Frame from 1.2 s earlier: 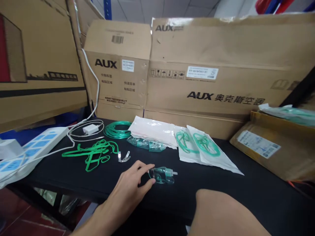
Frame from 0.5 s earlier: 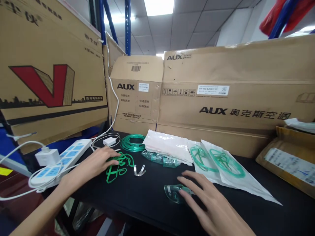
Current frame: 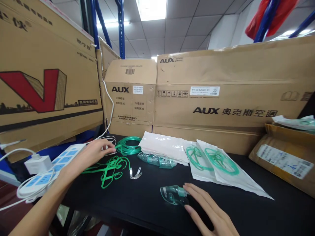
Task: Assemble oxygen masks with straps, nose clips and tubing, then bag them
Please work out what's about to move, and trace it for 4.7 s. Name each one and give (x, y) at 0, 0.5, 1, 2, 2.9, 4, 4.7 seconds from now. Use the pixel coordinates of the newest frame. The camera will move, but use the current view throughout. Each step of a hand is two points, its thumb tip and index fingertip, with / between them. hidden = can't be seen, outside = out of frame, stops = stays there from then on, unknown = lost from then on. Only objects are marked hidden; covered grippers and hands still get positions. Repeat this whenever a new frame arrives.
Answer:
clear green oxygen mask: (173, 195) (177, 194) (175, 194) (197, 198) (189, 197) (184, 196) (180, 203)
green elastic strap: (112, 156) (127, 134) (187, 148) (162, 177) (159, 177) (159, 178) (159, 179)
left hand: (116, 149)/(114, 151) (123, 127)/(122, 128) (173, 144)/(175, 145) (169, 207)/(176, 202) (175, 197)/(179, 204) (179, 206)/(182, 206) (178, 211)/(176, 209)
right hand: (190, 207)/(182, 185) (189, 206)/(183, 190) (183, 212)/(175, 187) (199, 200)/(194, 186) (191, 198)/(184, 183) (190, 209)/(184, 209) (190, 205)/(188, 212)

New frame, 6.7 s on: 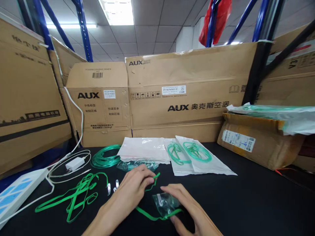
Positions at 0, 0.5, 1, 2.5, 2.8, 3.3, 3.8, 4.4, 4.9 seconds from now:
clear green oxygen mask: (166, 205) (159, 190) (158, 196) (164, 218) (165, 221) (168, 213) (164, 220) (164, 221) (159, 224)
green elastic strap: (144, 212) (151, 193) (149, 190) (145, 193) (145, 194) (146, 190) (150, 214) (156, 213) (146, 210)
left hand: (151, 178)/(156, 180) (152, 186)/(153, 190) (146, 185)/(149, 185) (156, 208)/(160, 208) (157, 211)/(155, 210) (153, 205)/(155, 204) (155, 217)/(159, 211) (150, 218)/(153, 214) (150, 202)/(145, 178)
right hand: (175, 215)/(159, 191) (159, 201)/(162, 184) (158, 206)/(163, 194) (160, 207)/(155, 201) (160, 211)/(157, 216) (166, 202)/(163, 207) (165, 213)/(160, 222) (193, 196)/(190, 196) (166, 210)/(173, 214)

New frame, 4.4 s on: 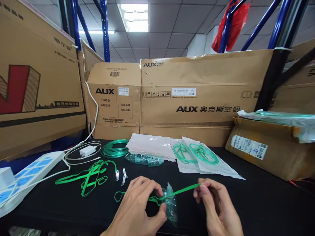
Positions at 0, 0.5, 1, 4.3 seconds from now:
clear green oxygen mask: (170, 206) (164, 209) (166, 191) (197, 192)
green elastic strap: (162, 197) (153, 195) (154, 184) (166, 195)
left hand: (156, 202)/(160, 198) (157, 188)/(152, 167) (160, 184)/(156, 169) (135, 113)/(134, 113)
right hand: (200, 185)/(196, 186) (172, 197)/(178, 202) (169, 188)/(167, 176) (190, 194)/(187, 179)

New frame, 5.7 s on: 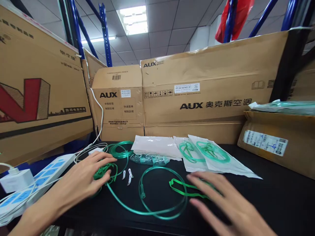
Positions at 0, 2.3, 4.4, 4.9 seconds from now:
clear green oxygen mask: (209, 190) hidden (224, 189) (224, 189)
coiled green oxygen tubing: (155, 193) (170, 196) (168, 212) (169, 213)
left hand: (112, 170)/(117, 163) (127, 176)/(131, 173) (120, 184)/(131, 198) (138, 200)/(154, 200)

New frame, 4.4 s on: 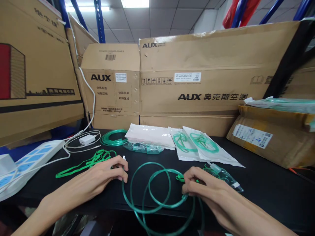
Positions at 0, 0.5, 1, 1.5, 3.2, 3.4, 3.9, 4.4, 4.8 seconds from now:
clear green oxygen mask: (224, 177) (224, 177) (224, 177) (234, 162) hidden (221, 173) (183, 192) (180, 193) (179, 194)
green elastic strap: (182, 178) (182, 178) (182, 178) (201, 170) hidden (205, 172) (204, 181) stops
coiled green oxygen tubing: (160, 195) (161, 196) (152, 187) (157, 184) (139, 174) (153, 175) stops
left hand: (113, 170)/(125, 183) (132, 185)/(148, 185) (136, 218)/(149, 184) (139, 203)/(146, 204) (137, 192)/(149, 191) (155, 193)/(164, 191) (156, 189)/(165, 189) (161, 193)/(163, 192) (155, 194)/(163, 199)
right hand: (200, 193)/(183, 195) (185, 207)/(174, 186) (168, 206)/(161, 204) (222, 158)/(226, 154) unknown

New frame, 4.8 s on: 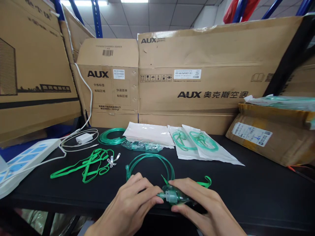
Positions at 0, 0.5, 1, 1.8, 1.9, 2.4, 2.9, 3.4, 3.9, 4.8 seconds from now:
clear green oxygen mask: (180, 196) (178, 196) (182, 191) (179, 186) (179, 187) (175, 185) (176, 189) (176, 187) (178, 186) (177, 189)
green elastic strap: (203, 183) (196, 177) (203, 177) (174, 204) (173, 203) (171, 204) (171, 207) (169, 211) (167, 209) (166, 209)
left hand: (155, 194)/(163, 199) (158, 195)/(164, 200) (158, 191)/(164, 187) (152, 178)/(161, 185) (152, 179)/(162, 185) (159, 180)/(161, 194) (161, 186)/(157, 205) (159, 186)/(162, 199) (159, 184)/(167, 185) (153, 183)/(161, 189)
right hand: (172, 205)/(166, 187) (173, 207)/(167, 187) (169, 195)/(166, 185) (165, 187)/(164, 186) (164, 190)/(163, 185) (174, 191)/(166, 174) (176, 191)/(166, 177) (173, 193)/(164, 176) (170, 190)/(165, 177) (166, 193)/(165, 187)

